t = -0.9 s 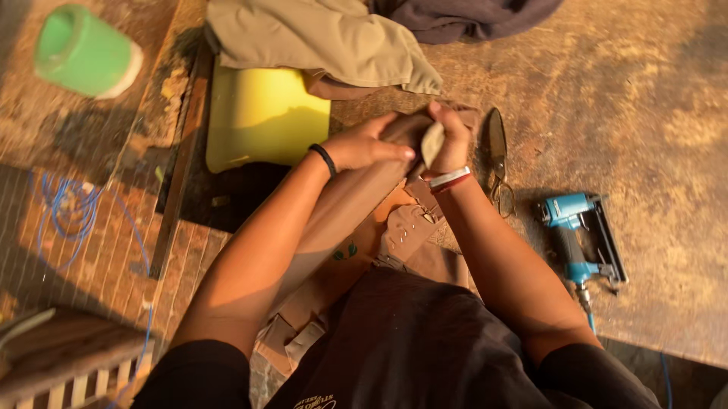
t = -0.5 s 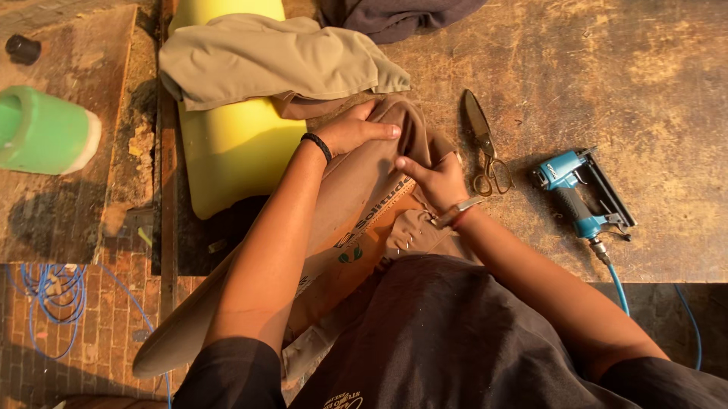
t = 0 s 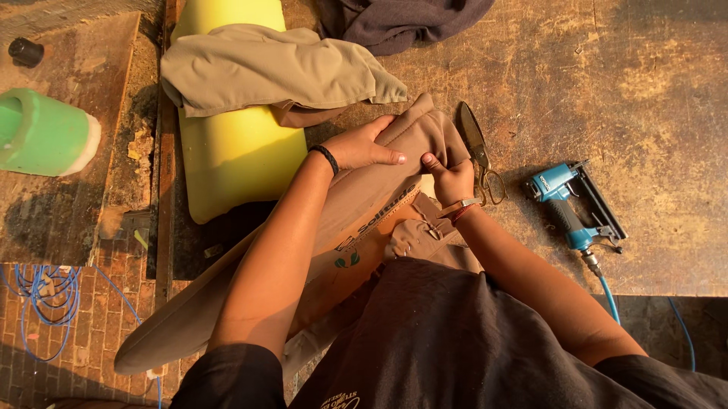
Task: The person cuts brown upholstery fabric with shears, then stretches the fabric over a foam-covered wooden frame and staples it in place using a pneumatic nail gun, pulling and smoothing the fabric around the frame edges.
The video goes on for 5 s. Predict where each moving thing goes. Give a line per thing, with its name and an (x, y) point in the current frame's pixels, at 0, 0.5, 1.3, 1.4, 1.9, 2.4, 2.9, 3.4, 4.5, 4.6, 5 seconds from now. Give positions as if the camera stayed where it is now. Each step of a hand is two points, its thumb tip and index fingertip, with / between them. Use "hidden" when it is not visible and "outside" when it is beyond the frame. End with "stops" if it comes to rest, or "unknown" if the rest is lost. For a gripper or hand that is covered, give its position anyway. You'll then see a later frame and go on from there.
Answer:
brown fabric-covered padded frame: (318, 239) (319, 235) (310, 236) (311, 234) (309, 238) (307, 236) (299, 233) (310, 215) (332, 167) (345, 163) (367, 221)
blue pneumatic nail gun: (574, 207) (574, 207) (573, 202) (559, 191) (436, 204) (423, 208) (510, 181) (546, 197) stops
left hand: (404, 160)/(395, 115) (411, 161)/(415, 124) (413, 161)/(407, 137) (411, 160)/(404, 138) (410, 161)/(402, 138) (410, 159)/(401, 133) (408, 162)/(400, 137) (428, 115)/(435, 83) (287, 212)/(254, 185) (307, 221)/(277, 187) (382, 296)/(385, 220)
right hand: (425, 154)/(428, 144) (419, 148)/(424, 137) (544, 218)/(580, 193) (543, 215)/(572, 196) (451, 222)/(441, 185) (433, 225)/(426, 193) (504, 202)/(515, 180) (456, 144)/(469, 107) (416, 133)/(401, 89) (435, 136)/(422, 89) (444, 251)/(385, 203)

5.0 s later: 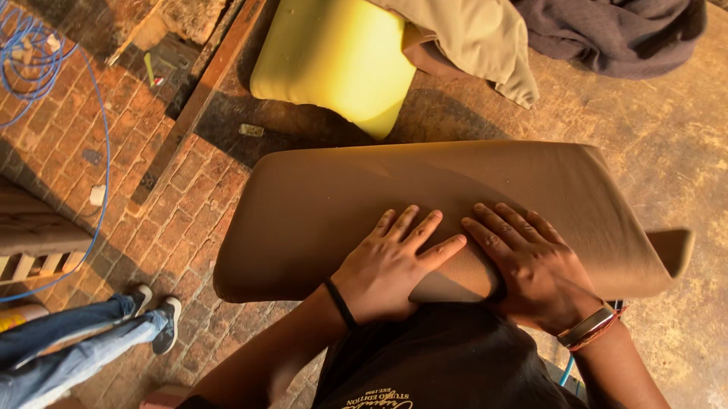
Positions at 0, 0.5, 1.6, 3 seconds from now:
brown fabric-covered padded frame: (438, 222) (441, 229) (439, 228) (454, 229)
left hand: (411, 297)/(462, 235) (411, 196)/(408, 157) (433, 176)/(419, 141) (442, 230)/(470, 193)
right hand: (488, 290)/(469, 218) (444, 235)/(436, 178) (438, 197)/(443, 158) (562, 181)/(561, 186)

